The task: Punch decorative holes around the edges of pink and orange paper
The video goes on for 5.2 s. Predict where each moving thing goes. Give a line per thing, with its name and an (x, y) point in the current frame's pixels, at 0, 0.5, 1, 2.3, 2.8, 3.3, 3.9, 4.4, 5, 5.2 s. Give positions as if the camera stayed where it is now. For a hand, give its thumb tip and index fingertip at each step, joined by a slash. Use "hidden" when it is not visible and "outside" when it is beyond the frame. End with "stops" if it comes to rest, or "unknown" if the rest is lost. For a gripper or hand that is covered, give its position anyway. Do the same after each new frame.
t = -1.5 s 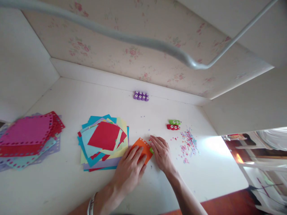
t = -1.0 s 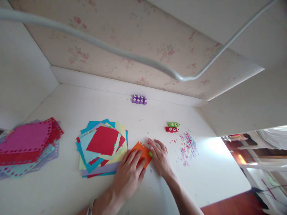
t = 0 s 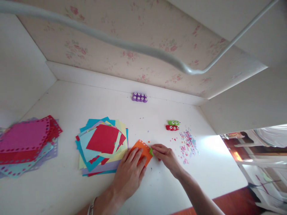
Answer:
orange paper sheet: (141, 151) (141, 151) (141, 151) (142, 152) (142, 155) (144, 155) (143, 157) (144, 161) stops
green craft punch: (152, 152) (151, 151) (157, 148) (169, 123) stops
purple craft punch: (145, 100) (145, 100) (145, 100) (145, 100) (145, 100) (148, 107) (157, 133) (162, 146) (159, 149) (159, 149)
left hand: (145, 166)/(147, 158) (145, 166)/(147, 157) (145, 167)/(147, 158) (145, 168)/(146, 157) (135, 165)/(146, 158) (143, 166)/(147, 157) (139, 159)/(144, 147) (141, 155)/(144, 154) (140, 155)/(143, 151) (140, 155)/(143, 152)
right hand: (153, 150)/(149, 148) (152, 150)/(149, 148) (159, 144)/(155, 144) (171, 122)/(168, 125) (151, 108)/(149, 100) (148, 107)/(146, 107) (158, 135)/(156, 130) (163, 150)/(163, 143) (160, 153)/(158, 148) (160, 153)/(158, 148)

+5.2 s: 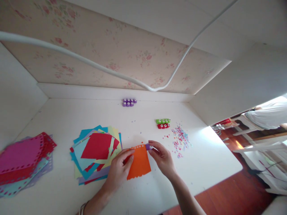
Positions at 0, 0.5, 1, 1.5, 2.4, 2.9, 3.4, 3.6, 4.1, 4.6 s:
purple craft punch: (148, 146) (146, 149) (144, 149) (143, 150) (142, 150) (143, 150) (159, 138) (166, 124) (167, 116) (164, 118)
left hand: (132, 155)/(135, 152) (132, 156)/(136, 152) (136, 162)/(139, 154) (141, 168)/(142, 159) (140, 167)/(142, 159) (140, 167)/(142, 160) (139, 168)/(143, 161) (138, 168)/(142, 160) (136, 167)/(140, 156) (137, 166)/(140, 157)
right hand: (150, 150)/(149, 146) (147, 152)/(145, 148) (147, 154)/(144, 149) (147, 155)/(143, 150) (145, 154)/(141, 152) (145, 154)/(141, 154) (162, 140)/(160, 136) (169, 125)/(167, 122) (170, 115)/(165, 114) (161, 112)/(161, 113)

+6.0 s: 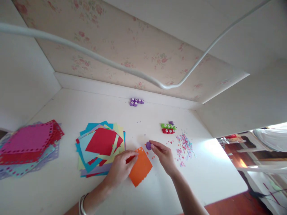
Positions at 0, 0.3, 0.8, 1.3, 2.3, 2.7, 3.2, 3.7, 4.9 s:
purple craft punch: (148, 146) (147, 151) (146, 150) (146, 151) (143, 153) (142, 153) (142, 153) (143, 153) (170, 122)
left hand: (136, 156)/(139, 155) (137, 158)/(140, 157) (137, 157)/(140, 156) (137, 158)/(141, 156) (138, 162)/(142, 156) (144, 176)/(146, 168) (145, 176)/(145, 167) (145, 178)/(145, 168) (143, 174)/(147, 168)
right hand: (152, 145)/(149, 142) (150, 151)/(148, 148) (148, 151)/(146, 149) (148, 150)/(145, 148) (145, 156)/(142, 153) (146, 152)/(143, 151) (145, 153)/(142, 151) (143, 152)/(141, 150) (172, 121)/(170, 121)

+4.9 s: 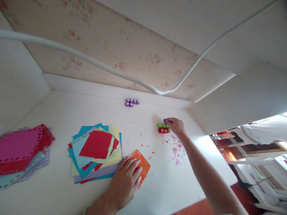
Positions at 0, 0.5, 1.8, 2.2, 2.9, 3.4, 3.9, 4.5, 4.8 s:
orange paper sheet: (142, 166) (142, 165) (140, 165) (139, 166) (138, 173) stops
purple craft punch: (131, 105) (131, 105) (150, 155) (149, 156) (147, 155) (145, 156) (143, 158) (142, 159) (140, 158)
left hand: (140, 176)/(144, 169) (140, 176)/(144, 168) (137, 164)/(137, 152) (135, 160)/(136, 162) (137, 164)/(135, 168) (137, 164)/(134, 169) (135, 164)/(137, 155) stops
right hand: (167, 121)/(166, 120) (165, 116)/(162, 116) (151, 155)/(149, 152) (152, 156)/(150, 152) (150, 156)/(148, 153) (147, 158)/(145, 155) (144, 160)/(141, 157) stops

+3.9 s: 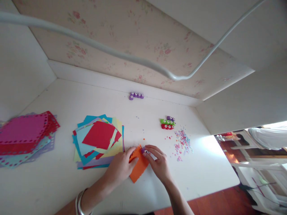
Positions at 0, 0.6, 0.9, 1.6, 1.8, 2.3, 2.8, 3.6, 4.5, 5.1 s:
purple craft punch: (144, 151) (143, 152) (142, 151) (142, 151) (142, 150) (141, 150) (146, 146) (168, 117) (165, 117) (165, 117)
purple craft punch: (131, 98) (131, 98) (131, 98) (131, 98) (131, 98) (131, 98) (131, 98) (131, 98) (130, 97) (142, 123)
left hand: (136, 157)/(138, 148) (136, 157)/(138, 146) (136, 159)/(140, 147) (138, 163)/(139, 157) (138, 162)/(139, 155) (138, 163)/(139, 158) (137, 163)/(139, 156) (137, 162)/(141, 156) (138, 159)/(136, 147) (131, 159)/(132, 155)
right hand: (145, 153)/(143, 150) (145, 154)/(142, 151) (146, 152)/(142, 149) (144, 150)/(141, 150) (144, 150)/(141, 150) (142, 150)/(139, 148) (148, 144)/(145, 144) (170, 118)/(167, 117) (133, 101)/(130, 95) (143, 124)/(141, 121)

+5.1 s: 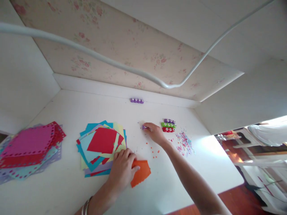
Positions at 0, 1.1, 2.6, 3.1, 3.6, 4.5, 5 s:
orange paper sheet: (141, 172) (143, 166) (143, 167) (141, 164) (141, 163) (139, 158) (140, 157)
purple craft punch: (144, 127) (151, 149) (150, 149) (148, 149) (146, 151) stops
left hand: (136, 164)/(136, 160) (141, 158)/(141, 154) (141, 158)/(142, 154) (138, 156)/(138, 151) (138, 157)/(138, 149) (149, 179)/(149, 164) (148, 178)/(148, 163)
right hand: (145, 128)/(143, 126) (151, 152)/(151, 147) (150, 153)/(150, 148) (148, 154)/(148, 150) (147, 155)/(146, 151) (147, 152)/(144, 150) (146, 151)/(143, 149)

